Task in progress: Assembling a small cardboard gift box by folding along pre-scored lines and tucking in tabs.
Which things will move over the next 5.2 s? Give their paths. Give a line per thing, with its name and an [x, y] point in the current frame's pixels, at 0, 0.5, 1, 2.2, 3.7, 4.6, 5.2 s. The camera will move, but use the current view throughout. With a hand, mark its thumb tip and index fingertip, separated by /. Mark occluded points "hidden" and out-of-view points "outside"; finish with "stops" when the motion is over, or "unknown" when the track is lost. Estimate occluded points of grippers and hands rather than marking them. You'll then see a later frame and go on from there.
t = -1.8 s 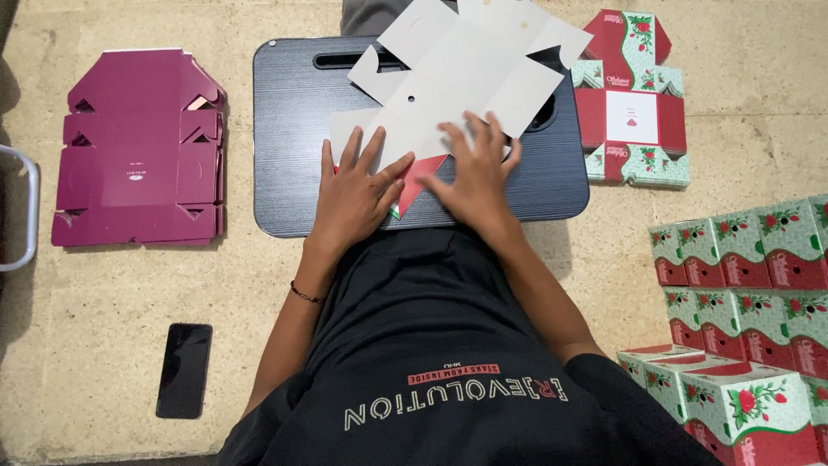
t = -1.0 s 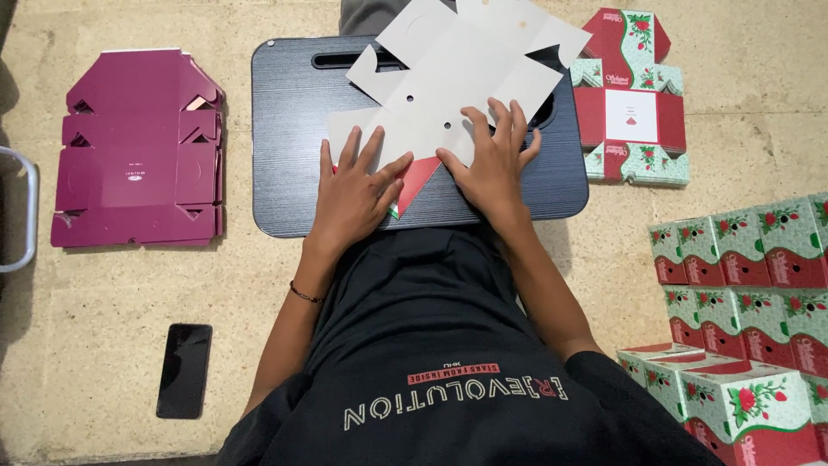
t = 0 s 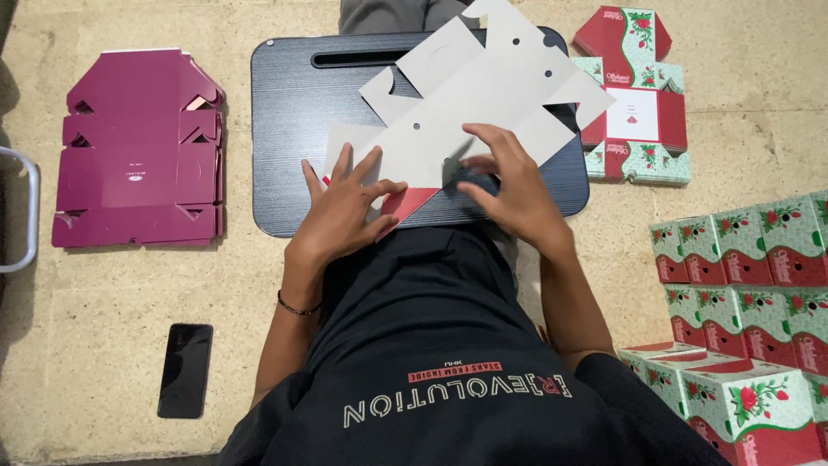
red and green floral box blank with gray inside: [476, 96] [473, 105] [472, 104] [471, 105] [471, 104] [455, 116] [435, 133]
left hand: [396, 219]/[400, 195] [423, 206]/[433, 174] [418, 196]/[429, 171] [417, 197]/[426, 171] [416, 197]/[425, 173] [404, 214]/[410, 197] [418, 206]/[421, 171]
right hand: [459, 187]/[464, 124] [430, 183]/[439, 134] [447, 170]/[455, 129] [448, 168]/[452, 133] [428, 183]/[432, 150] [502, 149]/[518, 108] [438, 190]/[453, 149]

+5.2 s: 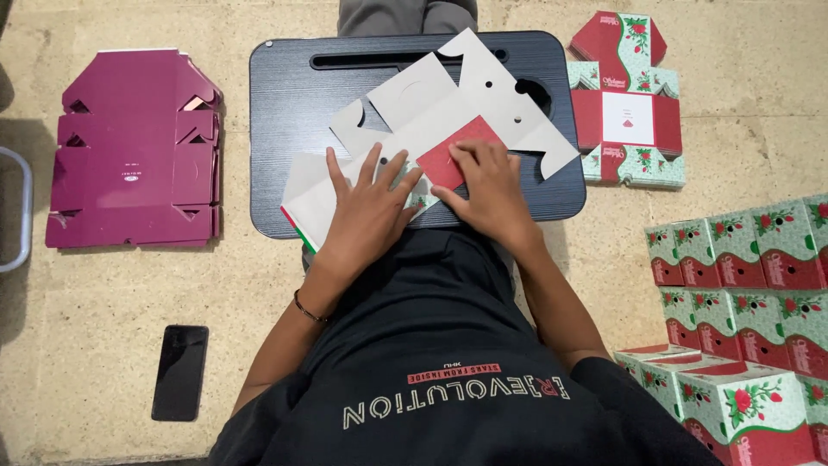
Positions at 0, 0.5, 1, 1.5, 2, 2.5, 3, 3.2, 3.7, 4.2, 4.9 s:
red and green floral box blank with gray inside: [433, 135] [432, 134] [430, 134] [429, 132] [429, 132] [429, 132] [429, 132] [429, 132] [430, 131] [413, 137] [402, 135]
left hand: [416, 207]/[419, 173] [424, 204]/[427, 166] [419, 204]/[426, 171] [419, 204]/[426, 170] [419, 203]/[426, 169] [419, 203]/[425, 171] [419, 203]/[425, 172] [422, 210]/[424, 173] [424, 213]/[424, 172] [368, 209]/[390, 181] [430, 194]/[435, 171]
right hand: [436, 191]/[451, 151] [434, 177]/[439, 158] [487, 144]/[506, 120] [452, 170]/[475, 126] [436, 187]/[454, 140] [473, 157]/[494, 122] [471, 157]/[496, 123] [469, 159]/[495, 123] [472, 157]/[499, 121] [520, 216]/[519, 155] [502, 167]/[502, 160]

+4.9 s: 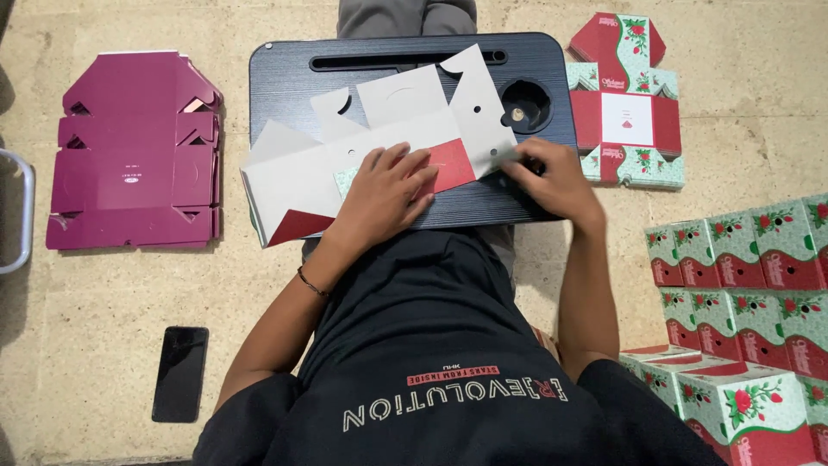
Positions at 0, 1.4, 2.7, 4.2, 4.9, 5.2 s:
red and green floral box blank with gray inside: [401, 137] [346, 177] [346, 176] [346, 175] [397, 114] [397, 121]
left hand: [429, 196]/[434, 173] [428, 207]/[430, 165] [428, 210]/[434, 172] [427, 214]/[423, 170] [413, 219]/[441, 171] [396, 221]/[442, 192]
right hand: [501, 168]/[501, 161] [446, 168]/[459, 126] [448, 170]/[453, 129] [439, 180]/[459, 157] [422, 219]/[415, 199] [497, 157]/[501, 148]

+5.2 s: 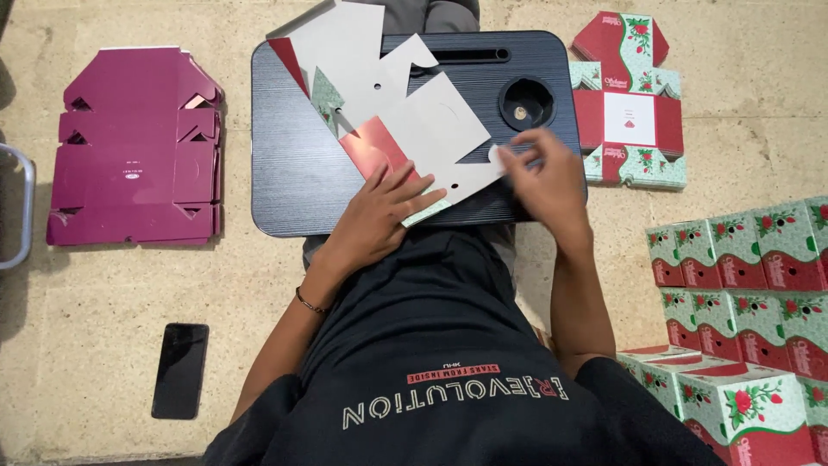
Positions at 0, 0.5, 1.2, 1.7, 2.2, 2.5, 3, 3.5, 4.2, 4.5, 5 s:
red and green floral box blank with gray inside: [401, 119] [431, 127] [428, 123] [429, 123] [429, 122] [430, 122] [431, 123] [432, 122] [433, 123] [432, 124] [422, 122]
left hand: [398, 219]/[445, 191] [424, 242]/[440, 204] [425, 210]/[440, 177] [427, 212]/[442, 186] [427, 211]/[442, 187] [428, 212]/[441, 188] [426, 214]/[438, 188] [426, 212]/[432, 169] [426, 212]/[432, 171] [428, 211]/[425, 163] [401, 208]/[410, 152]
right hand: [501, 156]/[505, 147] [484, 184]/[492, 168] [441, 222]/[453, 197] [447, 198]/[465, 158] [444, 185]/[455, 151] [442, 215]/[448, 151] [441, 201]/[448, 149] [444, 182]/[452, 147] [444, 191]/[452, 148] [445, 219]/[449, 146] [471, 154]/[482, 118]

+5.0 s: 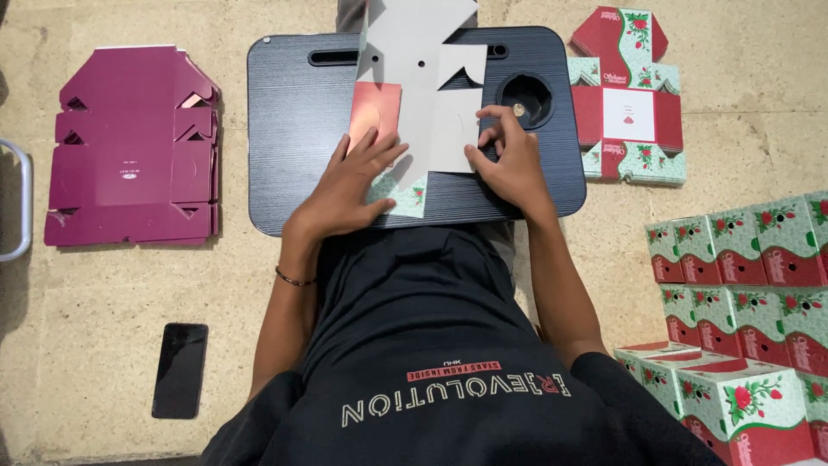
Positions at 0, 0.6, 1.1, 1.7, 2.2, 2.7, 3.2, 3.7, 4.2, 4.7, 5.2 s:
red and green floral box blank with gray inside: [417, 119] [436, 127] [436, 130] [433, 142] [434, 140] [433, 139] [434, 139] [434, 138] [433, 138] [433, 138] [427, 155]
left hand: [396, 205]/[405, 149] [397, 211]/[405, 149] [422, 205]/[402, 137] [417, 204]/[412, 176] [412, 195]/[411, 177] [408, 189]/[410, 177] [408, 190]/[410, 178] [408, 190]/[411, 177] [408, 190]/[411, 176] [408, 190]/[411, 176] [396, 212]/[395, 197]
right hand: [467, 151]/[478, 114] [457, 181]/[447, 160] [432, 157]/[437, 119] [428, 186]/[448, 153] [456, 157]/[479, 125] [455, 158]/[474, 127] [419, 188]/[434, 152] [422, 189]/[437, 146] [448, 162]/[463, 129] [456, 158]/[480, 119] [485, 192]/[496, 134]

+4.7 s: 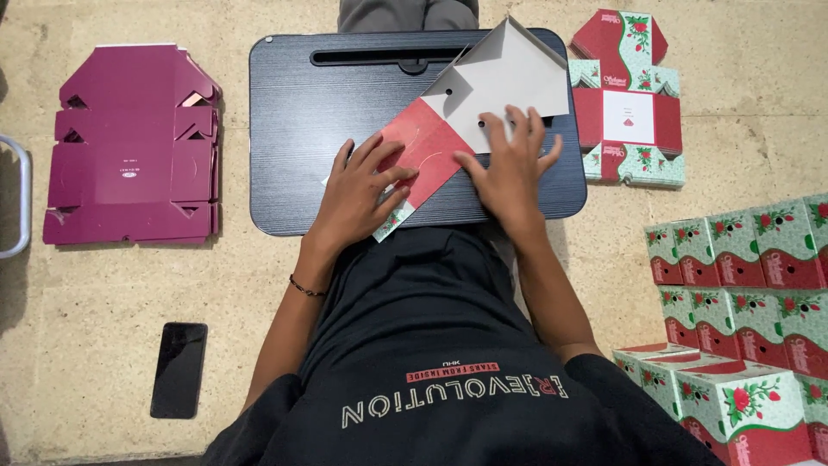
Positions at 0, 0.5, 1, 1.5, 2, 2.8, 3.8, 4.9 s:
red and green floral box blank with gray inside: [435, 138] [428, 155] [425, 155] [388, 177] stops
left hand: [409, 190]/[412, 177] [397, 212]/[396, 198] [411, 196]/[414, 151] [406, 196]/[411, 154] [408, 194]/[423, 165] [408, 192]/[421, 162] [408, 191]/[421, 162] [415, 196]/[419, 163]
right hand: [458, 159]/[481, 120] [486, 193]/[498, 134] [471, 146]/[479, 113] [430, 180]/[432, 152] [456, 177]/[466, 139] [436, 182]/[449, 135] [441, 175]/[450, 125] [507, 205]/[509, 148]

